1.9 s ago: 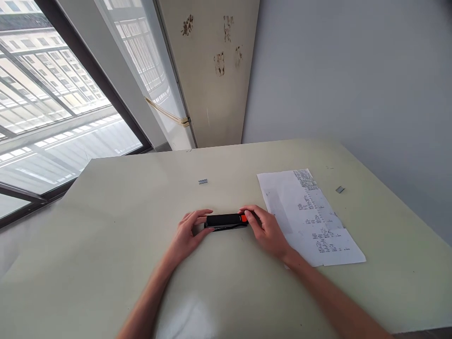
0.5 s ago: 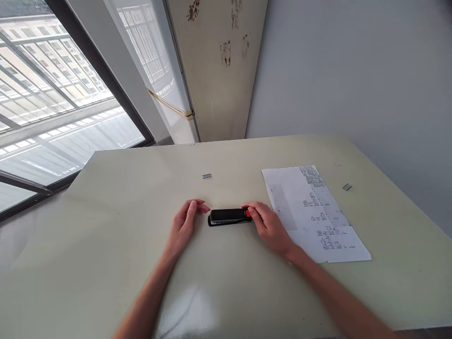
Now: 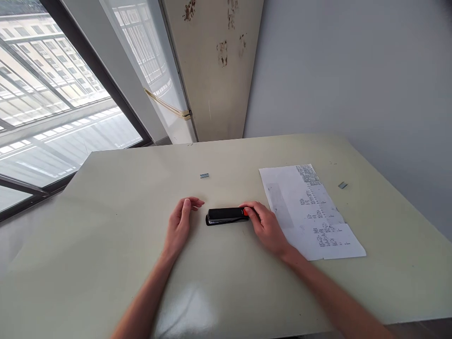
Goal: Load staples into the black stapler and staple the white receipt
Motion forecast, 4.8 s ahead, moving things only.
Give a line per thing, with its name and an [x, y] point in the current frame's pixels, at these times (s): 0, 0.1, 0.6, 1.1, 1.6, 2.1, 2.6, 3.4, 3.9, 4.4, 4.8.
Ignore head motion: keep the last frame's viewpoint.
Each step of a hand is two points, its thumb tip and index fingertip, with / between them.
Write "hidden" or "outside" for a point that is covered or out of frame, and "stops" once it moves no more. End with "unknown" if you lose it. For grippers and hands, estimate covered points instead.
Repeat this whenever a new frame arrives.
black stapler with red button: [228, 216] [229, 215] [228, 217] [223, 232] [229, 217] [229, 216] [233, 214] [193, 181] stops
strip of silver staples: hidden hidden [198, 216] hidden hidden hidden hidden [185, 217] [209, 216] [345, 199] [349, 200]
left hand: [189, 200]/[199, 203] [183, 199]/[196, 202] [182, 200]/[197, 205] [187, 202]/[196, 202] [185, 204]/[191, 201] [206, 218]/[210, 203] [185, 208]/[188, 204] [170, 206]/[182, 197] [181, 206]/[197, 198] [181, 206]/[189, 200] [180, 206]/[186, 200]
right hand: [248, 209]/[240, 209] [248, 209]/[240, 210] [234, 224]/[235, 217] [234, 231]/[228, 233] [237, 226]/[233, 216] [235, 226]/[235, 212] [239, 224]/[238, 212] [198, 189]/[195, 176] [211, 218]/[210, 216] [346, 201]/[349, 201] [358, 226]/[363, 219]

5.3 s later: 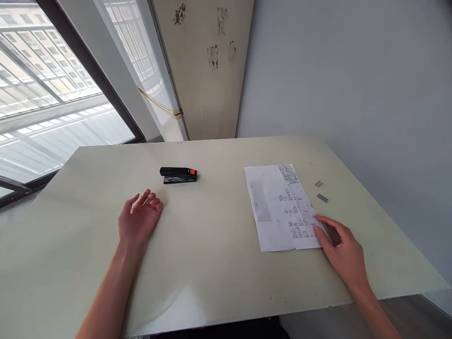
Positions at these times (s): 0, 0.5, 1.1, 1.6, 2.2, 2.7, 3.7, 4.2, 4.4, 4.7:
black stapler with red button: [179, 174] [179, 174] [179, 174] [179, 174] [179, 174] [179, 174] [179, 174] [179, 174] [178, 175] [189, 178]
white paper receipt: [282, 207] [280, 208] [280, 209] [276, 211] [246, 224] [205, 238] [174, 243] stops
left hand: [139, 197]/[143, 192] [133, 200]/[138, 194] [136, 200]/[137, 197] [136, 201]/[138, 197] [151, 203]/[136, 217] [174, 213]/[150, 224] [153, 190]/[131, 172] [177, 178]/[175, 173] [179, 181]/[174, 173] [187, 190]/[184, 178]
right hand: [317, 229]/[317, 219] [305, 230]/[306, 214] [305, 231]/[305, 214] [302, 232]/[303, 213] [271, 245]/[274, 222] [223, 272]/[233, 239] [251, 277]/[258, 246] [263, 268]/[279, 241] [262, 268]/[278, 241] unknown

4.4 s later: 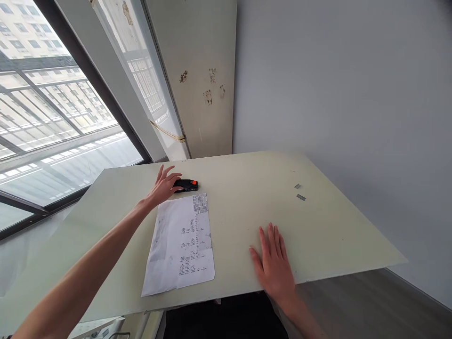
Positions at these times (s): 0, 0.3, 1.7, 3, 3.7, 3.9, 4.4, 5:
black stapler with red button: [185, 185] [193, 186] [246, 238] stops
strip of silver staples: hidden hidden [196, 184] [198, 184] [218, 234] stops
left hand: [186, 188]/[182, 183] [192, 193]/[189, 185] [232, 244]/[229, 242] [200, 183]/[198, 185] [217, 237]/[220, 237] [220, 240]/[223, 238] [219, 240]/[221, 237] [217, 247]/[220, 238]

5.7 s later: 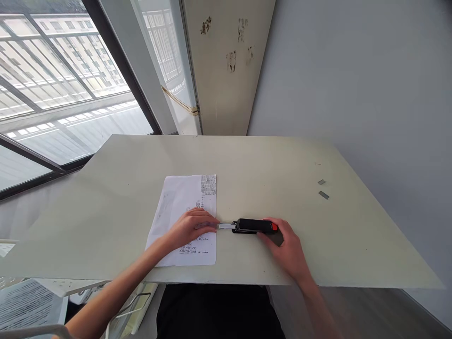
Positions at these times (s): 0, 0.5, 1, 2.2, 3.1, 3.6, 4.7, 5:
black stapler with red button: [255, 226] [254, 234] [257, 233] [256, 233] [258, 234] [259, 234] [247, 232] [247, 233]
white paper receipt: [184, 218] [190, 217] [197, 217] [188, 248] [199, 262] [213, 262] [213, 275] [214, 277]
strip of silver staples: [225, 226] [233, 234] hidden hidden hidden hidden hidden hidden
left hand: [217, 231]/[222, 228] [233, 241]/[228, 235] [245, 236]/[237, 230] [199, 192]/[192, 194] [209, 200]/[203, 203] [215, 199]/[211, 204] [220, 233]/[225, 225] [232, 271]/[242, 255]
right hand: [262, 233]/[263, 221] [258, 237]/[259, 228] [260, 238]/[261, 229] [257, 238]/[259, 229] [256, 239]/[259, 229] [264, 235]/[263, 223] [236, 214]/[233, 207] [235, 215]/[231, 209]

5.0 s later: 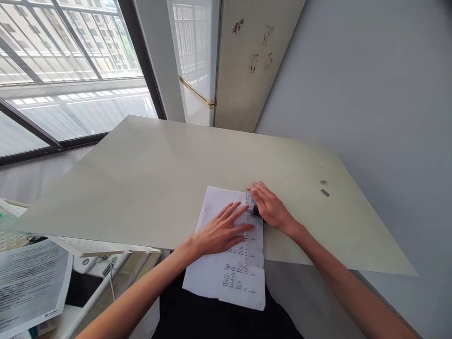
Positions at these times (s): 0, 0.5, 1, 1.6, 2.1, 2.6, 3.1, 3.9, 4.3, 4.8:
black stapler with red button: [260, 210] [258, 212] [255, 212] [254, 214] [252, 216] [251, 216] [250, 215] [249, 215] [249, 214] [260, 207]
white paper receipt: [228, 245] [228, 243] [228, 242] [229, 245] [230, 247] [232, 247] [232, 246] [231, 245] [230, 245] [210, 233]
left hand: [245, 240]/[255, 228] [245, 237]/[257, 223] [245, 236]/[257, 222] [245, 239]/[255, 226] [245, 241]/[254, 227] [247, 242]/[253, 227] [246, 241]/[253, 226] [246, 239]/[254, 223] [244, 239]/[253, 224] [217, 218]/[224, 206]
right hand: [252, 192]/[245, 191] [249, 195]/[239, 190] [245, 197]/[235, 188] [249, 192]/[239, 187] [246, 197]/[238, 188] [243, 200]/[237, 190] [242, 200]/[237, 191] [243, 200]/[236, 191] [247, 196]/[238, 189] [264, 213]/[262, 200]

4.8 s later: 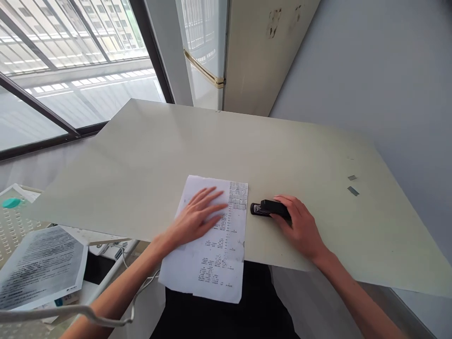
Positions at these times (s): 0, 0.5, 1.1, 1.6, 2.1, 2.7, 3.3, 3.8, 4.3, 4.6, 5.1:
black stapler with red button: [270, 209] [274, 202] [287, 197] [287, 197] [287, 197] [282, 196] [258, 187] [252, 189] [244, 198] [236, 206] [243, 200]
white paper receipt: [210, 235] [206, 233] [194, 153] [303, 182] [318, 189] [319, 194] stops
strip of silver staples: hidden hidden hidden hidden hidden hidden hidden [220, 190] [212, 186] hidden hidden
left hand: [219, 217]/[228, 204] [200, 185]/[187, 188] [167, 99]/[157, 112] [250, 129]/[249, 132] [198, 152]/[200, 160] [200, 167]/[201, 172] [199, 171]/[201, 176] [200, 171]/[201, 176] [195, 157]/[201, 161] [206, 170]/[211, 167] [190, 165]/[197, 168]
right hand: [274, 215]/[272, 199] [273, 209]/[273, 195] [291, 178]/[286, 164] [327, 173]/[319, 177] [314, 201]/[317, 186] [280, 212]/[278, 192] [265, 213]/[273, 190] [258, 215]/[270, 192] [240, 204]/[247, 210] [241, 207]/[239, 223] [242, 211]/[246, 215]

